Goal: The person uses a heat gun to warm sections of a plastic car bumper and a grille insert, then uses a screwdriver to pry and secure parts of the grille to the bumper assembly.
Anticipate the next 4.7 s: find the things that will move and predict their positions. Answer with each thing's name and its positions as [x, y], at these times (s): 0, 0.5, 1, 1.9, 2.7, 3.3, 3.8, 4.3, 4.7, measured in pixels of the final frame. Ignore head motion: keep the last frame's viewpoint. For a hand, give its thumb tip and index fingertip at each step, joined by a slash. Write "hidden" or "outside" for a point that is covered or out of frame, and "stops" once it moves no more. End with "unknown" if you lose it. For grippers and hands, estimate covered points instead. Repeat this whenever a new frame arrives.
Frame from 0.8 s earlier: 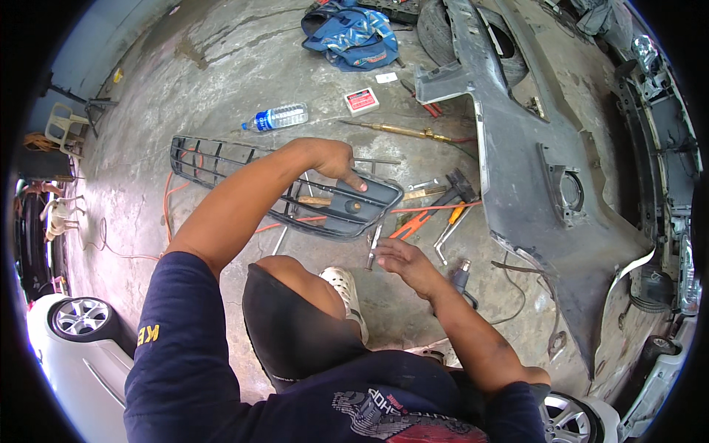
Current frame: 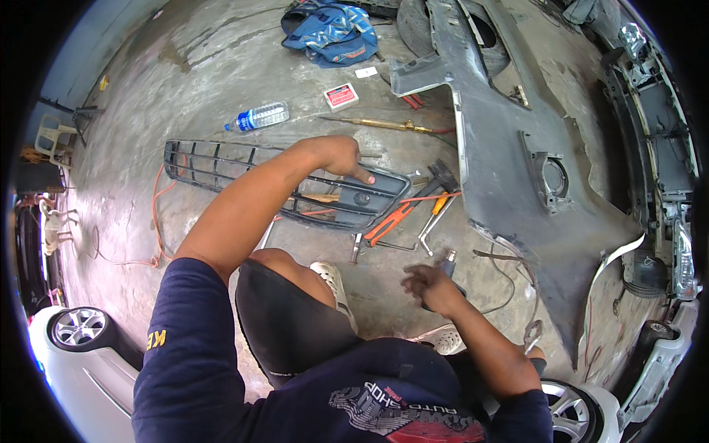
grey and white car bumper: [504, 133] [504, 133] [504, 133] [512, 113] [362, 50] [385, 72] [384, 52] [361, 32] [359, 40]
dark heat gun: [449, 271] [449, 271] [449, 271] [449, 271] [449, 289] [432, 283] [448, 277] [548, 229] [560, 186]
left hand: [371, 187]/[347, 171] [343, 199]/[333, 184] [432, 387]/[423, 373] [529, 331]/[513, 285] [101, 83]/[110, 83] [243, 76]/[168, 21] [263, 66]/[253, 17] [248, 120]/[250, 63] [230, 139]/[231, 84]
right hand: [407, 284]/[406, 273] [483, 399]/[478, 385] [481, 400]/[474, 392] [591, 230]/[609, 209] [450, 295]/[452, 275] [432, 307]/[436, 289] [451, 297]/[452, 290] [571, 245]/[567, 237] [572, 211]/[572, 199]

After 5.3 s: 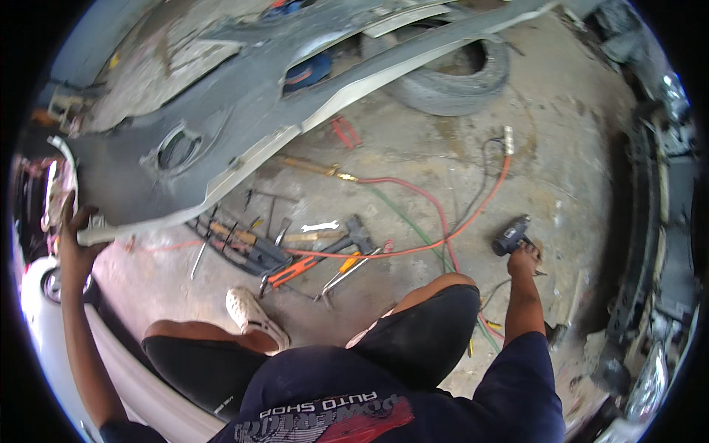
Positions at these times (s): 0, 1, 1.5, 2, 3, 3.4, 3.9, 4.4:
black plastic grille insert: [230, 241] [230, 241] [230, 241] [230, 241] [199, 235] [177, 260] [182, 264] [182, 264]
grey and white car bumper: [244, 105] [251, 118] [262, 101] [273, 86] [270, 99] stops
brass gas torch: [314, 167] [300, 181] [275, 242] [237, 333] [291, 253] [285, 247] [284, 290] [187, 415]
left hand: [99, 240]/[88, 209] [80, 209]/[62, 175] unknown
right hand: [516, 258]/[525, 243] [334, 201]/[341, 181] [325, 265]/[328, 253] [315, 364]/[324, 361] [339, 261]/[349, 269] [329, 262]/[338, 268] [309, 315]/[316, 292] [367, 410]/[383, 366]

